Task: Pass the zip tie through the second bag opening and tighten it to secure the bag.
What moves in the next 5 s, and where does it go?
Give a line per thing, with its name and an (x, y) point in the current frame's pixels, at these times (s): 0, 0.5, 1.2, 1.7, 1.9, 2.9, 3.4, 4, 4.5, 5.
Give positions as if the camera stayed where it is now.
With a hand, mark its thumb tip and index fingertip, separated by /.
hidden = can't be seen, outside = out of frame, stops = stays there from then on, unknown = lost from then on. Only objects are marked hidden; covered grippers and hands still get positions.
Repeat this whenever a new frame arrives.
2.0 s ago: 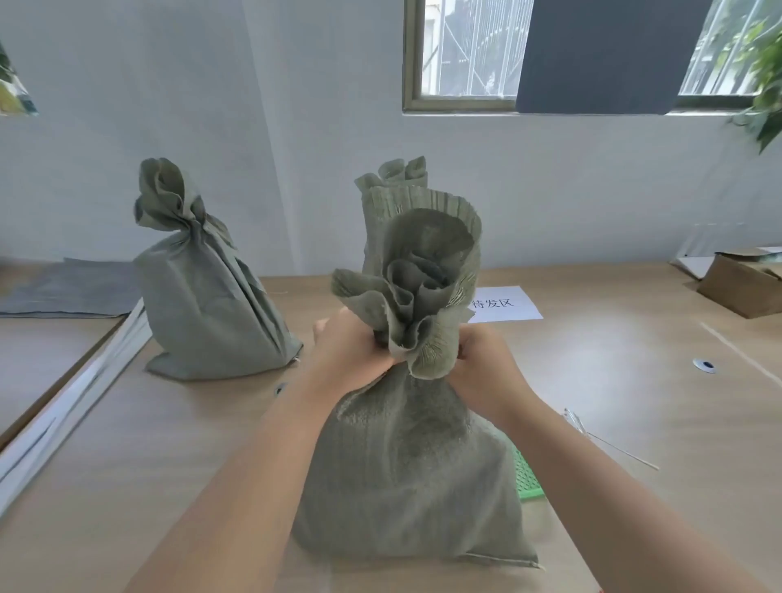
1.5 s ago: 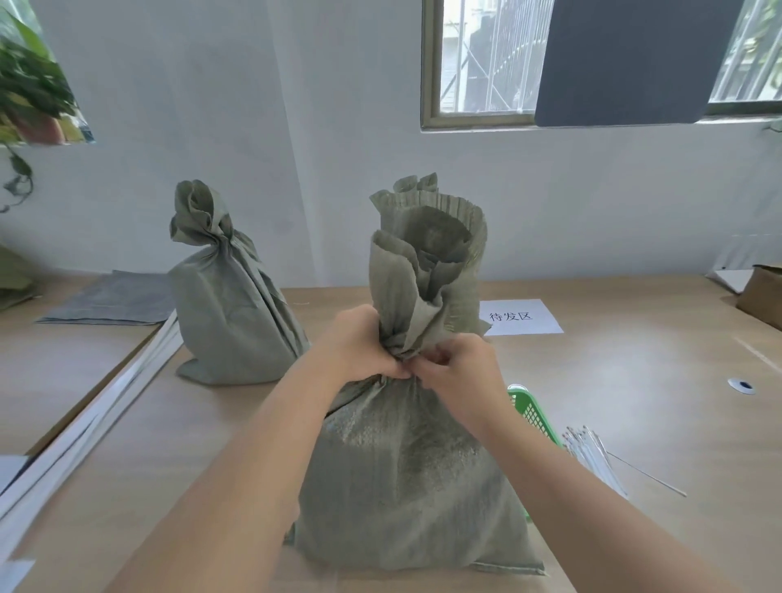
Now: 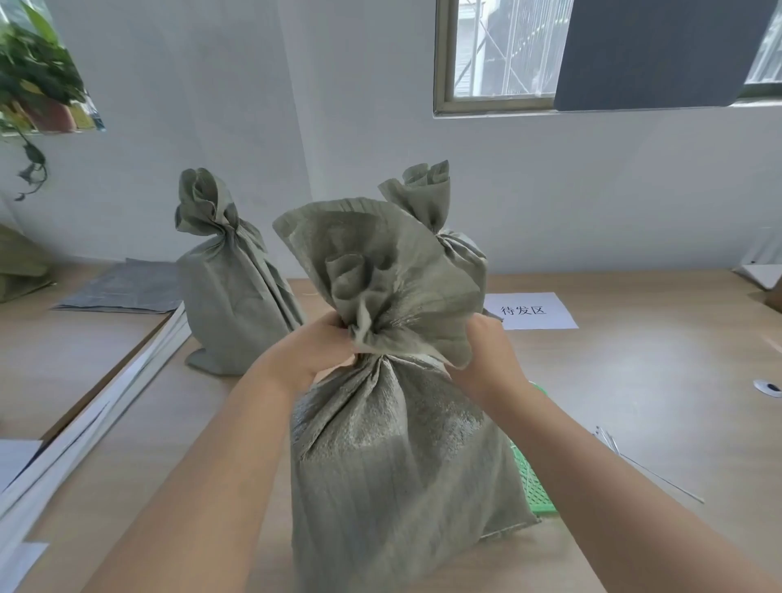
gray-green woven sack: (393, 434) (394, 436) (393, 442) (385, 448) (390, 449) (382, 448) stops
white zip tie: (397, 358) (393, 362) (386, 370) (382, 370) (392, 371) (393, 365) (395, 362) (388, 364) stops
left hand: (393, 340)/(391, 329) (359, 336)/(360, 342) (384, 365)/(386, 363) (379, 359)/(386, 347) (388, 354)/(387, 344) (401, 358)/(393, 358) (406, 359)/(405, 358) (400, 360)/(389, 364) stops
right hand: (458, 348)/(455, 348) (422, 350)/(423, 360) (380, 377)/(397, 377) (400, 362)/(400, 378) (409, 358)/(408, 376) (411, 368)/(403, 358) (409, 361)/(405, 353) stops

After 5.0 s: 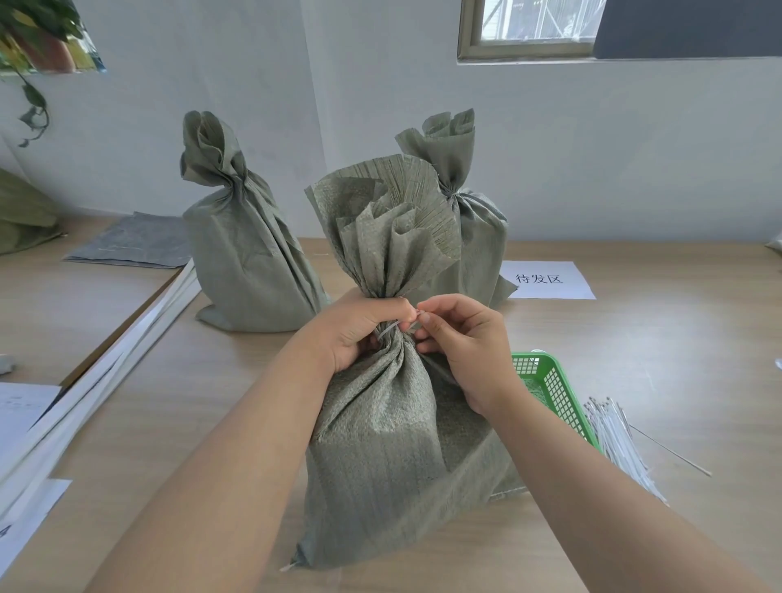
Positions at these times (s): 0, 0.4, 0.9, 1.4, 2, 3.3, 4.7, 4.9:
white zip tie: (403, 324) (403, 324) (402, 324) (404, 326) (407, 326) (426, 333) (416, 343) (410, 345)
left hand: (414, 324)/(404, 328) (415, 329)/(405, 328) (413, 329)/(404, 328) (421, 322)/(407, 328) (422, 320)/(411, 324) (413, 342)/(408, 335) (413, 349)/(421, 314) (411, 347)/(422, 314)
right hand: (424, 317)/(418, 315) (422, 318)/(417, 316) (422, 318)/(417, 316) (423, 320)/(417, 317) (424, 324)/(419, 319) (442, 325)/(440, 343) (439, 335)/(458, 362) (423, 339)/(427, 350)

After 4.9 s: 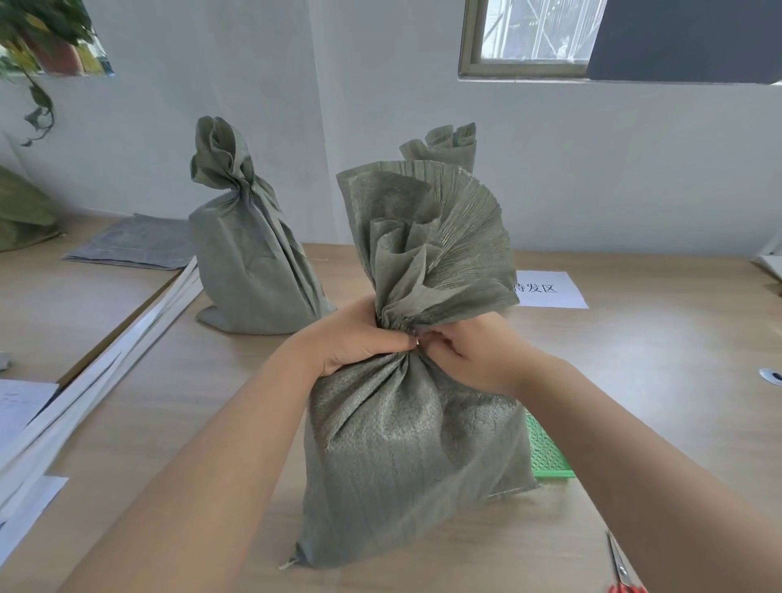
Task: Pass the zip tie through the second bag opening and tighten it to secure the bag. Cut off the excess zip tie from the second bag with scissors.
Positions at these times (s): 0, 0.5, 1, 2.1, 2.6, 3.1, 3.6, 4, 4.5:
gray-green woven sack: (409, 413) (408, 413) (412, 415) (442, 412) (451, 417) (441, 419) (427, 415) (410, 409) (403, 402)
white zip tie: (417, 341) (420, 342) (445, 338) (470, 342) (478, 347) (464, 341) (442, 333) (435, 314) (425, 308)
red-handled scissors: (622, 577) (622, 577) (622, 577) (618, 563) (618, 580) (637, 501) (555, 401) (491, 384) (485, 387)
left hand: (418, 342)/(428, 313) (417, 344)/(422, 311) (426, 346)/(435, 331) (456, 347)/(459, 333) (473, 361)/(463, 335) (450, 345)/(462, 325) (422, 320)/(416, 315) (421, 309)/(396, 292) (405, 305)/(397, 289)
right hand: (430, 335)/(432, 347) (429, 335)/(454, 354) (455, 346)/(463, 348) (620, 591)/(619, 576) (631, 592)/(628, 589) (626, 507)/(630, 497) (502, 379)/(513, 400) (447, 356)/(453, 384) (443, 359)/(446, 391)

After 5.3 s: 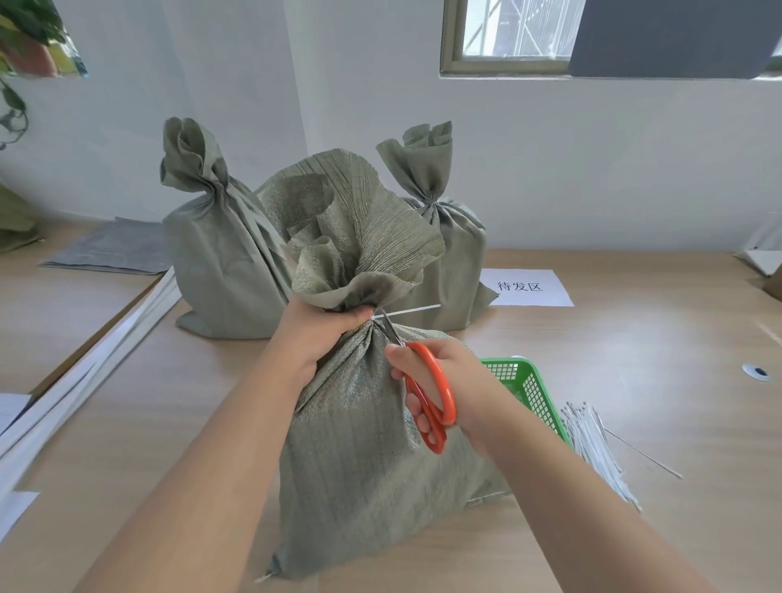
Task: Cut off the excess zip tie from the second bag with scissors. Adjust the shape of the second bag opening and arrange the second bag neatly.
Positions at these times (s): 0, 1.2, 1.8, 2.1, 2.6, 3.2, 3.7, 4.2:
gray-green woven sack: (367, 406) (366, 418) (368, 420) (368, 422) (380, 414) (388, 400) (389, 401) (389, 407)
white zip tie: (391, 313) (402, 334) (394, 332) (390, 331) (384, 329) (391, 328) (392, 334) (387, 335)
red-handled scissors: (413, 369) (408, 382) (415, 394) (414, 395) (485, 410) (532, 529) (537, 559) (540, 554)
left hand: (373, 310)/(367, 291) (389, 312)/(379, 300) (389, 322)/(381, 294) (393, 324)/(379, 294) (384, 321)/(373, 297) (379, 316)/(366, 294) stops
right hand: (386, 348)/(394, 379) (382, 358)/(387, 395) (393, 370)/(401, 413) (390, 373)/(408, 414) (469, 405)/(482, 399) (538, 555)/(535, 533) (538, 565)/(545, 565) (541, 517)/(557, 495)

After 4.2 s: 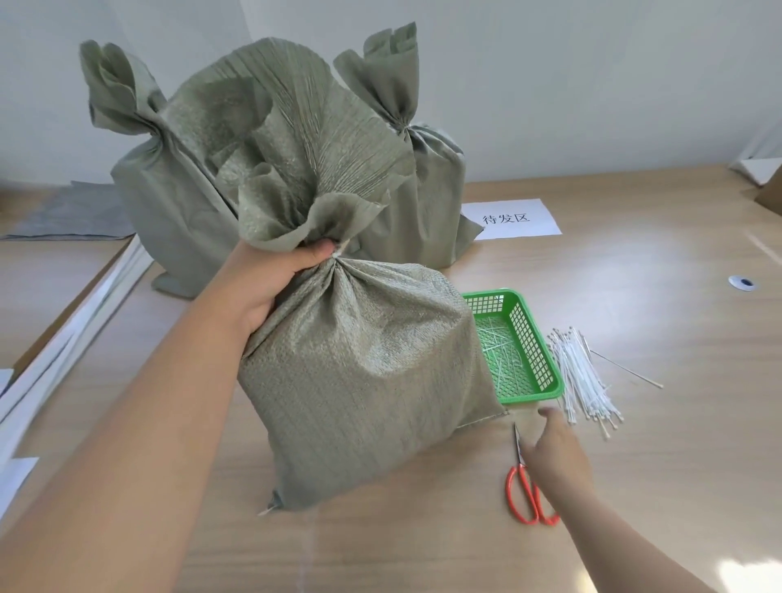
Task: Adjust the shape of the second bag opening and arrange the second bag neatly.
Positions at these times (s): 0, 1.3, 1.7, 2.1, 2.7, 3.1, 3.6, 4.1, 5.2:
gray-green woven sack: (360, 340) (352, 340) (338, 317) (380, 277) (619, 160) (685, 116) (618, 138) (572, 155) (571, 155)
white zip tie: (336, 254) (580, 81) stops
left hand: (336, 248)/(329, 223) (322, 405)/(279, 365) (304, 386)/(244, 345) (341, 317)/(277, 270) (636, 137)/(566, 92) (671, 109)/(632, 88) (598, 146)/(579, 135) (549, 165)/(540, 148) (542, 170)/(525, 154)
right hand: (526, 434)/(541, 414) (414, 367)/(415, 314) (417, 342)/(417, 302) (469, 300)/(472, 264) (742, 172)/(722, 159) outside (673, 149)/(682, 131) (619, 161)/(625, 145) (626, 157)/(626, 142)

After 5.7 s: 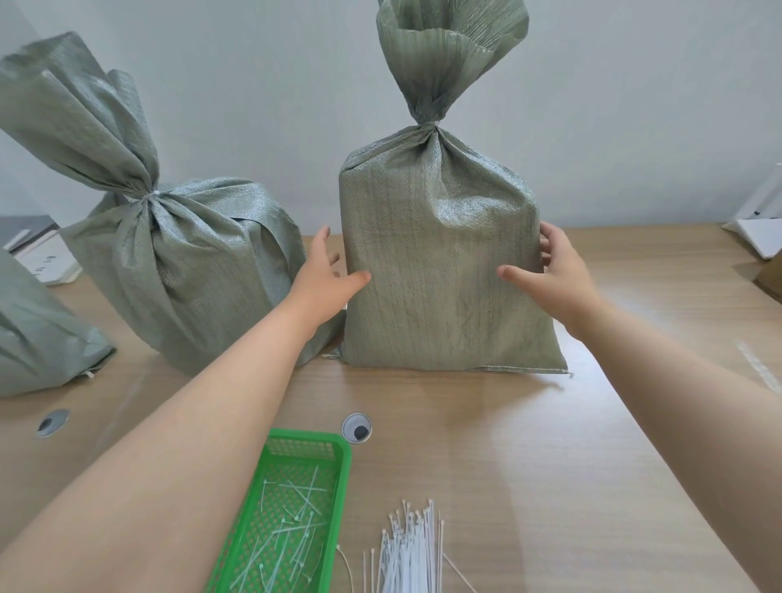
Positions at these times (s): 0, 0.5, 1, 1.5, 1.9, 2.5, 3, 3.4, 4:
gray-green woven sack: (440, 232) (461, 269) stops
white zip tie offcut: hidden hidden hidden hidden hidden hidden hidden outside (266, 546)
left hand: (369, 271)/(326, 226) (345, 352)/(315, 301) (232, 551)/(228, 455) outside outside outside outside outside outside/(160, 592)
right hand: (498, 270)/(526, 226) (487, 336)/(525, 277) (339, 538)/(387, 434) outside outside outside outside outside (277, 576)/outside

